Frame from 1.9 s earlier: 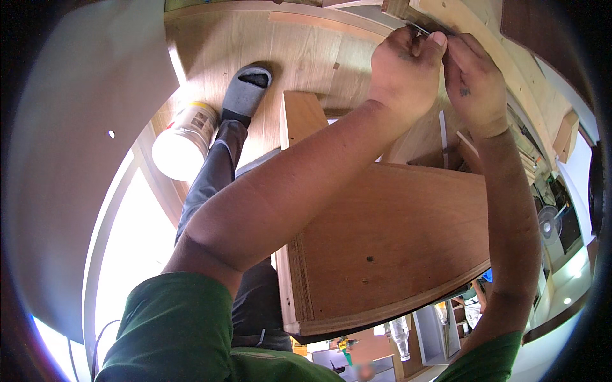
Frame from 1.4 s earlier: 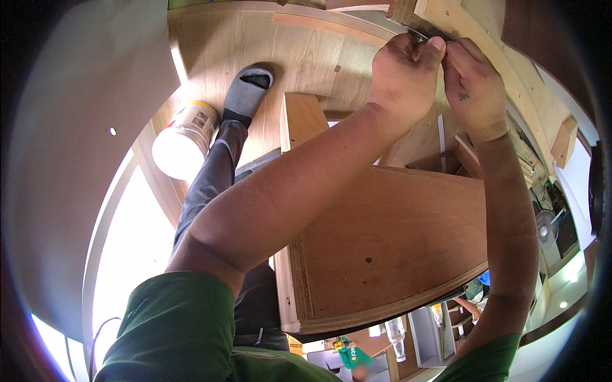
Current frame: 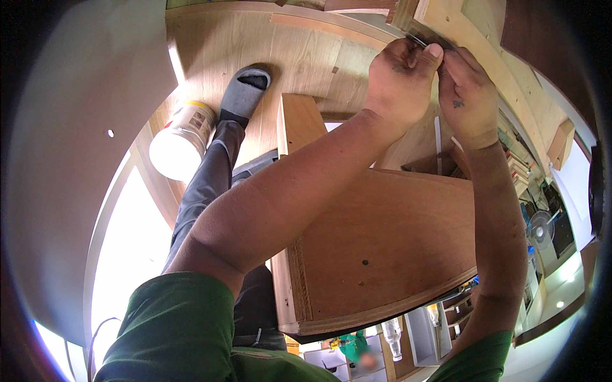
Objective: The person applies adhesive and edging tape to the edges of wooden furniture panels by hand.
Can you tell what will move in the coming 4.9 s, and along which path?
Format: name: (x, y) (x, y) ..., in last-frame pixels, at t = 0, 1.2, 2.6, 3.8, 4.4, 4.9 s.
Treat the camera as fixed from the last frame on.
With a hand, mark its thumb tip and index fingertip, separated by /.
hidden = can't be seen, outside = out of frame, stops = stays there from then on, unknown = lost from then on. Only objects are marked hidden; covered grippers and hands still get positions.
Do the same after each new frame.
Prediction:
flat metal MaxSell plane blade: (429, 45) (430, 46) (418, 39) (424, 44) (422, 43) (417, 39)
left hand: (436, 49)/(436, 57) (434, 50)/(433, 60) (424, 42)/(426, 48) (430, 48)/(423, 57) (427, 48)/(425, 52) (421, 42)/(426, 48)
right hand: (445, 65)/(443, 60) (447, 71)/(445, 61) (438, 65)/(439, 56) (445, 68)/(439, 55) (442, 65)/(436, 54) (439, 62)/(433, 51)

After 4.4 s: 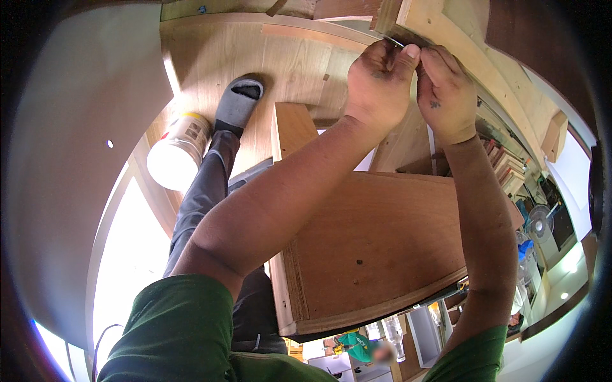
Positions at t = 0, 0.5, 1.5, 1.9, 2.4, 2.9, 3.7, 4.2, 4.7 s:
flat metal MaxSell plane blade: (406, 47) (401, 43) (402, 44) (399, 41) (403, 44) (397, 42) (408, 102) stops
left hand: (411, 51)/(409, 56) (405, 45)/(410, 52) (405, 48)/(407, 54) (402, 43)/(407, 51) (409, 46)/(404, 56) (400, 43)/(403, 52) (367, 33)/(363, 20) (366, 28)/(366, 23) (297, 8)/(294, 11)
right hand: (426, 67)/(420, 56) (423, 64)/(417, 53) (423, 63)/(417, 53) (422, 63)/(410, 47) (422, 64)/(416, 54) (418, 65)/(413, 54) (423, 114)/(427, 111) stops

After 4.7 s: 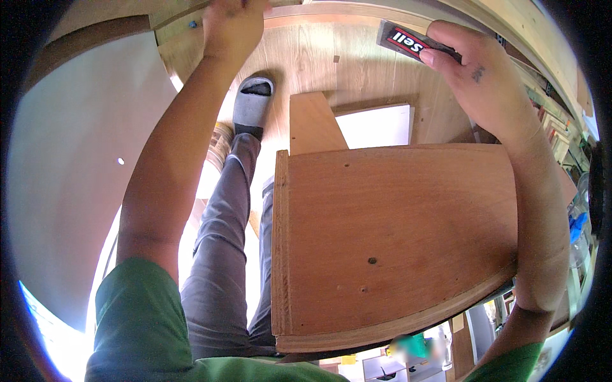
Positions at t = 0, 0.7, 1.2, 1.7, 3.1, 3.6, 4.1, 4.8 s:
flat metal MaxSell plane blade: (415, 45) (413, 44) (409, 52) (409, 52) (405, 38) (430, 24) outside (469, 3)
right hand: (425, 49)/(440, 46) (423, 47)/(440, 46) (422, 55)/(431, 53) (424, 58)/(437, 54) (422, 40)/(425, 44) (446, 30)/(444, 34) (495, 8)/(496, 25) (482, 8)/(485, 22)

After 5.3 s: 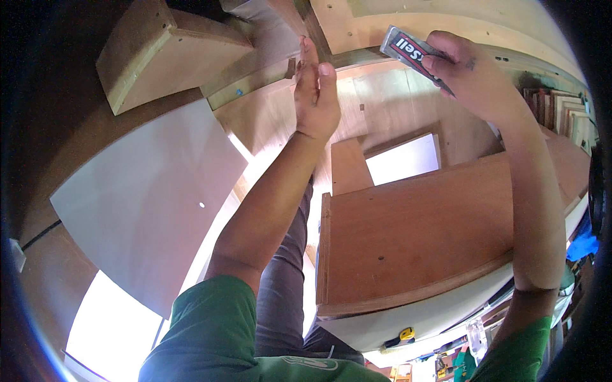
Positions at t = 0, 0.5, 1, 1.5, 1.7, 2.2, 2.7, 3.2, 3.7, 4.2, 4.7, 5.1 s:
flat metal MaxSell plane blade: (417, 57) (502, 166) (531, 283) (440, 322) (443, 314) (449, 306) (453, 308) (453, 308) (454, 308) (456, 309) stops
left hand: (327, 65)/(310, 42) (318, 64)/(309, 69) (311, 60)/(290, 68) (308, 49)/(296, 62) (308, 45)/(299, 61) (322, 72)/(318, 73) (316, 73)/(315, 65) (311, 63)/(310, 49) (305, 39)/(303, 27) (322, 49)/(311, 26) (322, 63)/(317, 44) (330, 126)/(330, 132)
right hand: (430, 58)/(433, 60) (510, 177)/(512, 172) (527, 300)/(527, 291) (440, 331)/(438, 329) (443, 319)/(442, 317) (448, 309)/(448, 309) (455, 308)/(453, 304) (455, 309)/(453, 310) (455, 309)/(455, 311) (454, 309)/(454, 309) (459, 309)/(458, 312) (462, 309)/(462, 308)

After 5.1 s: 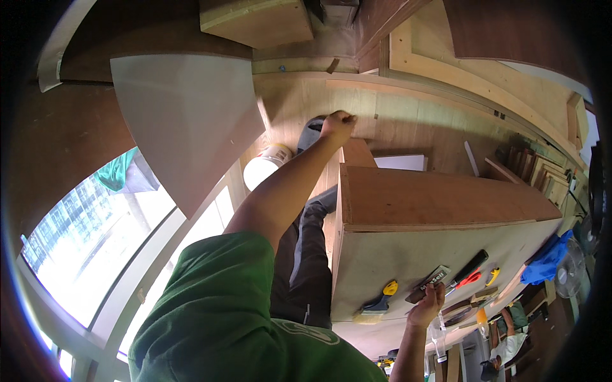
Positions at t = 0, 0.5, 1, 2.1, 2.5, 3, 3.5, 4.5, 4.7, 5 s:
left hand: (355, 117)/(353, 122) (340, 117)/(340, 117) (376, 84)/(377, 71) (374, 66)/(359, 67) (362, 60)/(345, 61) (355, 51)/(342, 57) (353, 49)/(343, 56) (360, 54)/(350, 63) stops
right hand: (431, 285)/(430, 284) (433, 283)/(432, 285) (434, 282)/(431, 284) (428, 283)/(422, 287) (422, 280)/(419, 276) (419, 287)/(418, 292) (463, 290)/(455, 291) (482, 283)/(479, 291) (488, 290)/(484, 296) (477, 283)/(472, 285)

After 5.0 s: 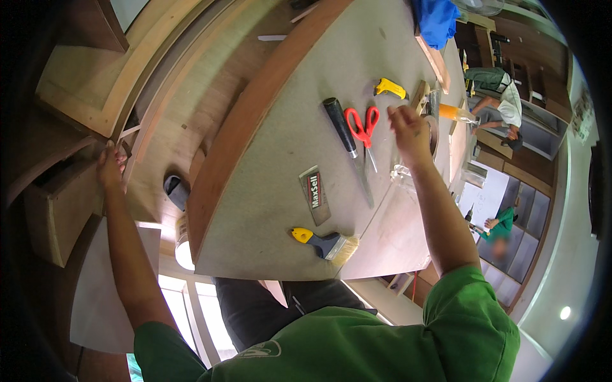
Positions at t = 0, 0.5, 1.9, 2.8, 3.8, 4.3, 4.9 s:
left hand: (109, 142)/(115, 150) (124, 129)/(131, 136) (112, 138)/(116, 148) (120, 133)/(105, 135) (136, 143)/(120, 126) (146, 134)/(128, 114) (122, 146)/(122, 141)
right hand: (387, 111)/(388, 118) (360, 148)/(365, 133) (327, 185)/(334, 181) (299, 164)/(298, 142) (214, 126)/(226, 120) (218, 123)/(229, 119) (217, 120)/(228, 117)

